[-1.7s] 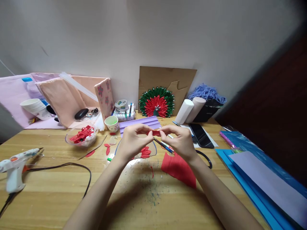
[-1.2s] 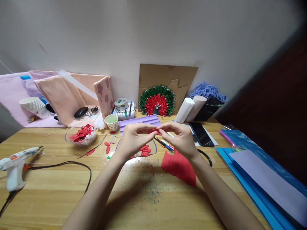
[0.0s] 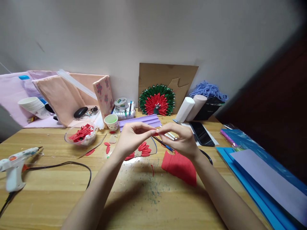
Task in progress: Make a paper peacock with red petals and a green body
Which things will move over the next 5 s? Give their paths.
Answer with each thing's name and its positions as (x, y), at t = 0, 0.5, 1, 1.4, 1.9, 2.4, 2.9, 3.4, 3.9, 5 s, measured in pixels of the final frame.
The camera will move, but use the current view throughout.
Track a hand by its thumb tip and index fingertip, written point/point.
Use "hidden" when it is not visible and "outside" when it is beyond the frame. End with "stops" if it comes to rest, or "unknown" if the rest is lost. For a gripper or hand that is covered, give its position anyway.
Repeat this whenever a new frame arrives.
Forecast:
left hand: (158, 132)/(156, 131) (158, 132)/(156, 123) (157, 133)/(162, 129) (154, 131)/(159, 127) (157, 131)/(159, 129) (155, 133)/(160, 131) (153, 131)/(159, 128) (158, 135)/(162, 132) stops
right hand: (161, 135)/(157, 134) (158, 131)/(159, 128) (160, 130)/(160, 128) (161, 128)/(161, 125) (165, 131)/(160, 129) (164, 132)/(162, 133) (164, 131)/(164, 133) (164, 134)/(160, 134) (164, 139)/(160, 139) (163, 134)/(162, 131)

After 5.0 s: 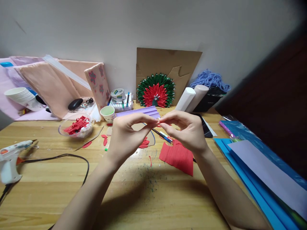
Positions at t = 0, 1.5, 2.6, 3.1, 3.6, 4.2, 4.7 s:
red crepe paper petal: (159, 122) (173, 115) (160, 120) (160, 121) (160, 120) (161, 125) (159, 124)
left hand: (155, 124)/(158, 122) (157, 122)/(154, 117) (153, 123)/(156, 121) (160, 127)/(162, 118) (160, 127)/(167, 123) (155, 124)/(158, 123) (156, 125)/(159, 125)
right hand: (161, 125)/(159, 122) (173, 118)/(173, 115) (163, 119)/(162, 119) (161, 123)/(161, 121) (160, 124)/(161, 123) (159, 128)/(158, 124) (162, 126)/(161, 126)

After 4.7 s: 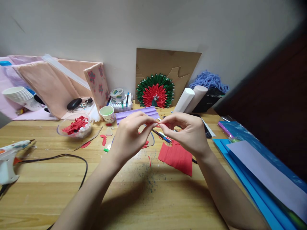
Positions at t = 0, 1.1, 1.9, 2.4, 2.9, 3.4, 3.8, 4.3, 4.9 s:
left hand: (155, 125)/(158, 125) (156, 124)/(160, 122) (153, 123)/(156, 122) (159, 123)/(157, 128) (160, 128)/(157, 132) (161, 126)/(160, 127) (163, 128)/(161, 130) (161, 126)/(158, 129) (162, 127)/(160, 124)
right hand: (161, 126)/(160, 126) (160, 128)/(159, 122) (163, 122)/(163, 120) (163, 122)/(162, 117) (159, 123)/(160, 115) (160, 126)/(160, 116) (161, 127)/(160, 118) (159, 128)/(159, 122) (161, 123)/(165, 124)

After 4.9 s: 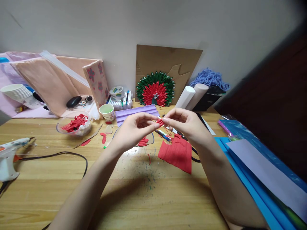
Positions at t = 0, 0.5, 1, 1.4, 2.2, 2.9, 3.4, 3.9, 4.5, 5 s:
red crepe paper petal: (160, 122) (156, 122) (153, 122) (154, 118) (157, 121) (155, 124) (146, 137) (142, 141) stops
left hand: (162, 125)/(160, 122) (154, 123)/(154, 121) (150, 119)/(150, 120) (149, 119)/(153, 117) (150, 121)/(154, 122) (151, 123)/(152, 123) (144, 122)/(144, 114) (141, 120)/(140, 113) (140, 119)/(139, 116) (140, 120)/(138, 117)
right hand: (161, 121)/(165, 122) (157, 124)/(161, 120) (156, 124)/(158, 121) (158, 120)/(160, 120) (159, 125)/(157, 118) (157, 125)/(153, 125) (145, 138)/(143, 140) (140, 142)/(139, 144) (145, 141)/(144, 142) (144, 141)/(143, 142)

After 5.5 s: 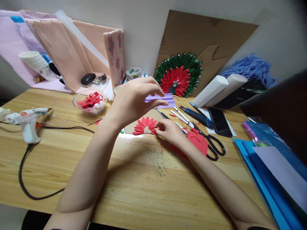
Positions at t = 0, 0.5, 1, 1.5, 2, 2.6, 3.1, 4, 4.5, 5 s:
left hand: (169, 100)/(164, 100) (124, 96)/(120, 105) (122, 112)/(119, 114) (125, 107)/(124, 113) (148, 121)/(148, 126) (150, 123)/(149, 124) (149, 121)/(148, 119) (148, 136)/(151, 123) stops

